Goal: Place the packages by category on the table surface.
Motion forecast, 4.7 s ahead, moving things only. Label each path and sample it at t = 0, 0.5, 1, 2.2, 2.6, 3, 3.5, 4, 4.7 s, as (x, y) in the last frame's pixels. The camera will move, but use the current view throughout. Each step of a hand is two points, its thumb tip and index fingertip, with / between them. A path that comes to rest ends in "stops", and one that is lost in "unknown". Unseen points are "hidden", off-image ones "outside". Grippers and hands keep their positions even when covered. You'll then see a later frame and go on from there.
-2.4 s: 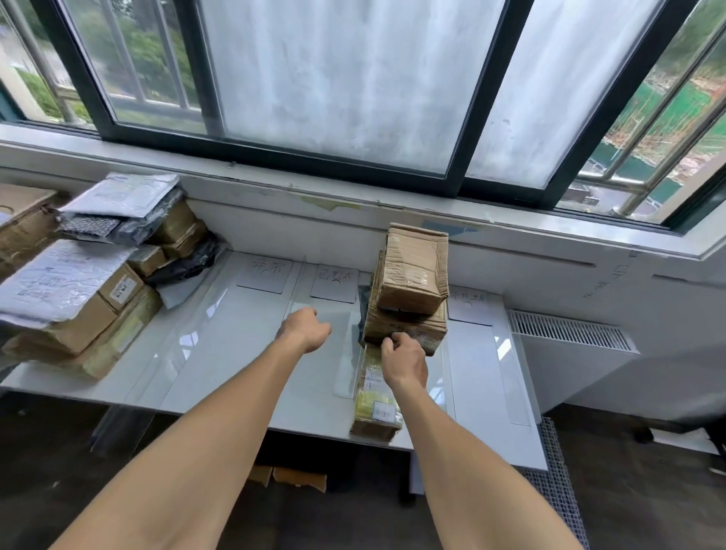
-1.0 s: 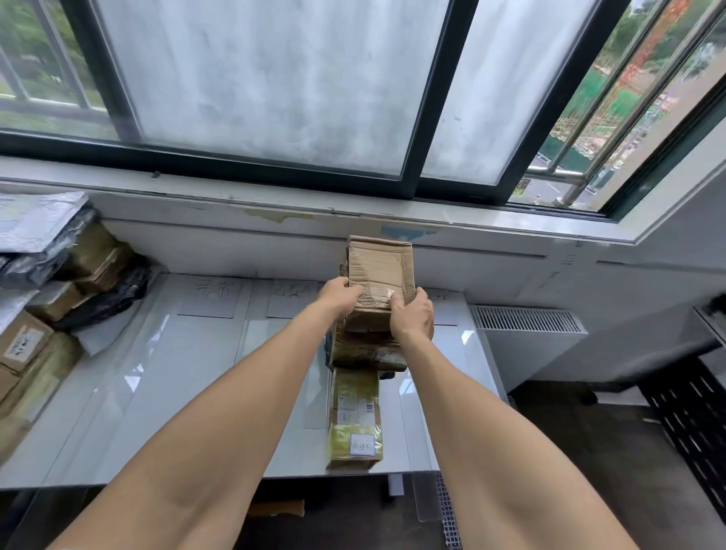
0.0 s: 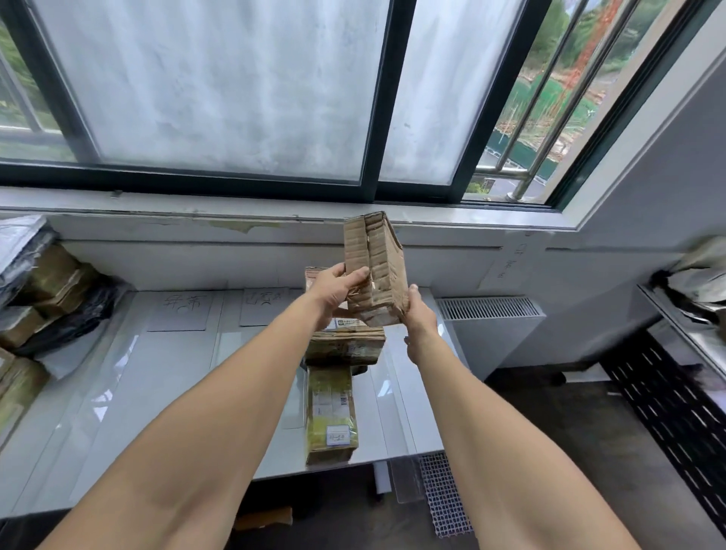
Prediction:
narrow brown cardboard box: (375, 269) (450, 328) (447, 359) (388, 415) (373, 413) stops
left hand: (370, 272)/(368, 271) (444, 326)/(447, 318) (444, 356)/(435, 363) (375, 402)/(369, 392) (358, 387)/(359, 393) (358, 382)/(360, 383) (274, 327)/(267, 331) (97, 297)/(65, 281) outside
right hand: (408, 288)/(393, 297) (466, 326)/(461, 333) (488, 367)/(474, 363) (395, 403)/(395, 396) (379, 397)/(381, 395) (377, 389)/(388, 386) (346, 303)/(361, 288) (146, 284)/(173, 260) outside

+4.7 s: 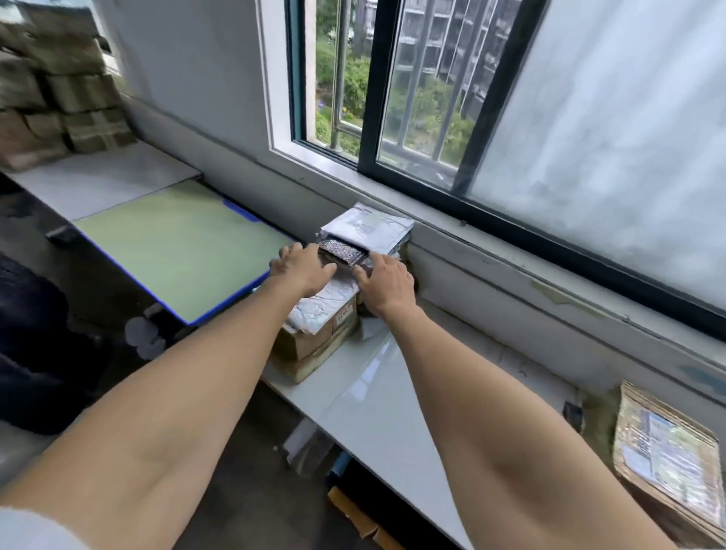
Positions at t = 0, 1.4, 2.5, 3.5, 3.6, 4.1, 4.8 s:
small white bubble mailer: (368, 228) (371, 222) (470, 238) (644, 355) (661, 368) outside outside
left hand: (334, 264)/(314, 248) (344, 228)/(331, 221) (427, 242)/(429, 239) (591, 332)/(585, 330) (604, 342)/(596, 340) (663, 373)/(657, 370) outside
right hand: (358, 265)/(372, 256) (383, 239)/(399, 235) (503, 274)/(499, 272) (696, 397)/(685, 399) (715, 410)/(705, 410) outside outside

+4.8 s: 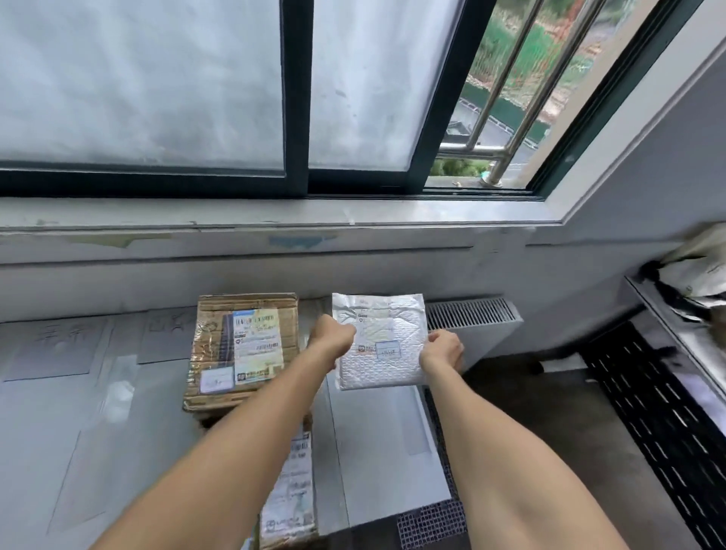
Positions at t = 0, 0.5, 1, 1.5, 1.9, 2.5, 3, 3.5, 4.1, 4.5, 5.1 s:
small white bubble mailer: (380, 340) (370, 360) (369, 354) (369, 363) (348, 371) stops
left hand: (348, 330)/(337, 329) (352, 352)/(338, 351) (349, 347)/(330, 346) (352, 330)/(333, 322) (320, 270)/(307, 258) outside outside outside outside outside outside
right hand: (438, 346)/(427, 339) (411, 362)/(409, 357) (403, 355)/(406, 353) (388, 334)/(390, 329) (353, 278)/(357, 273) (63, 315)/(77, 291) outside outside outside outside outside

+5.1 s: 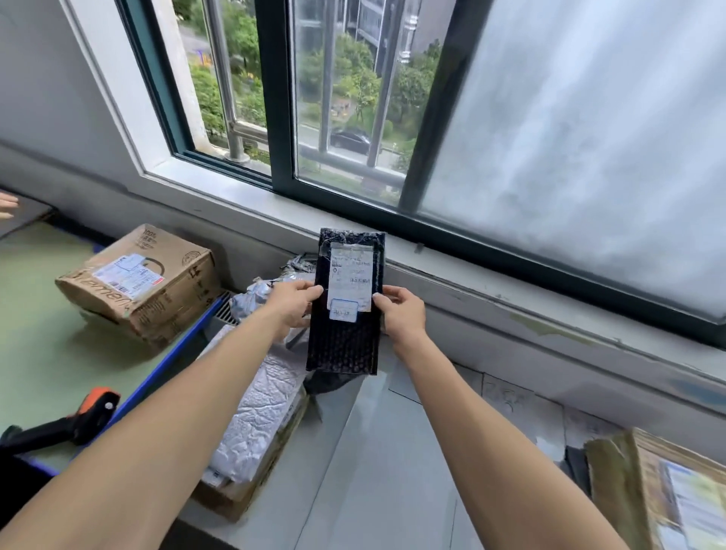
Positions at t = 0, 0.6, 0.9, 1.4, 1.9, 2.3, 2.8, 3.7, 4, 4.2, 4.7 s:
black bubble mailer: (346, 302) (441, 305) (508, 331) (692, 396) outside outside outside outside outside outside outside
left hand: (321, 289)/(323, 289) (408, 290)/(410, 290) (472, 312)/(469, 312) (618, 362)/(605, 350) outside/(721, 397) outside outside outside/(713, 528) outside outside (707, 408)/(675, 387)
right hand: (377, 296)/(379, 291) (468, 308)/(470, 303) (529, 332)/(530, 326) (697, 386)/(697, 379) outside outside outside outside outside outside outside

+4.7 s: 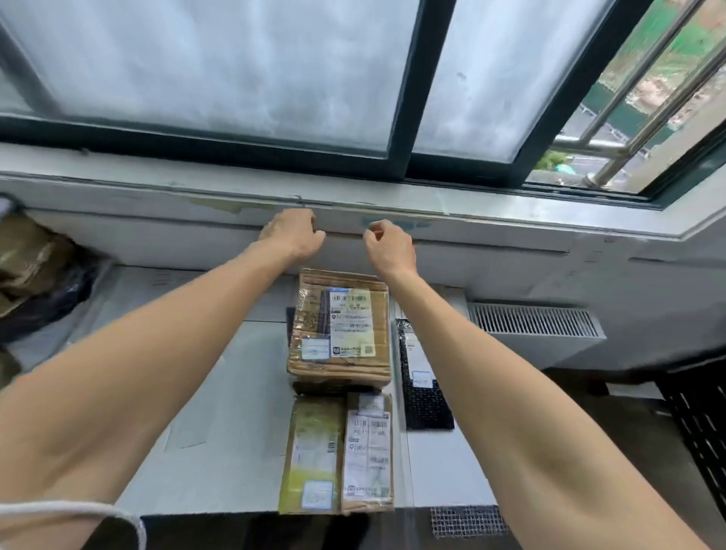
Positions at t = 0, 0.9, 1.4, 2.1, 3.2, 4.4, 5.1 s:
crumpled gray plastic parcel: hidden outside outside outside (83, 198) (296, 202) (422, 258)
left hand: (324, 229)/(313, 220) outside outside outside (14, 180)/(23, 178) (250, 141)/(259, 168) (386, 254)/(380, 241)
right hand: (369, 231)/(370, 229) outside outside outside (107, 212)/(129, 204) (347, 215)/(351, 222) (464, 263)/(472, 254)

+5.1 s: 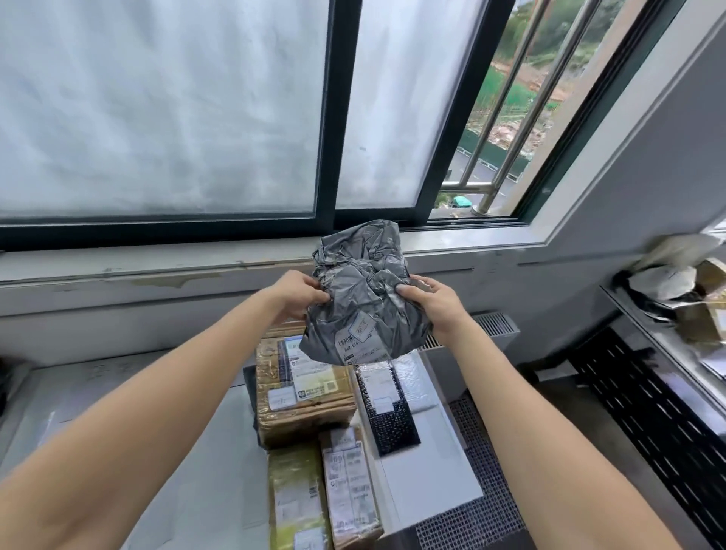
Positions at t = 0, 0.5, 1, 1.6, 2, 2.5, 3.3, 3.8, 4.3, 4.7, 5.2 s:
crumpled gray plastic parcel: (363, 295) (430, 325) (410, 366) (405, 368) (407, 369) (405, 375) hidden hidden hidden hidden hidden
left hand: (332, 297)/(324, 288) (399, 331)/(394, 332) (381, 365)/(377, 372) (378, 367)/(370, 373) (380, 362)/(374, 368) (361, 279)/(351, 266) outside outside outside outside outside
right hand: (396, 292)/(401, 284) (445, 326)/(448, 318) (428, 369)/(429, 362) (423, 371)/(423, 364) (426, 360)/(423, 353) (383, 292)/(382, 282) outside outside outside outside outside

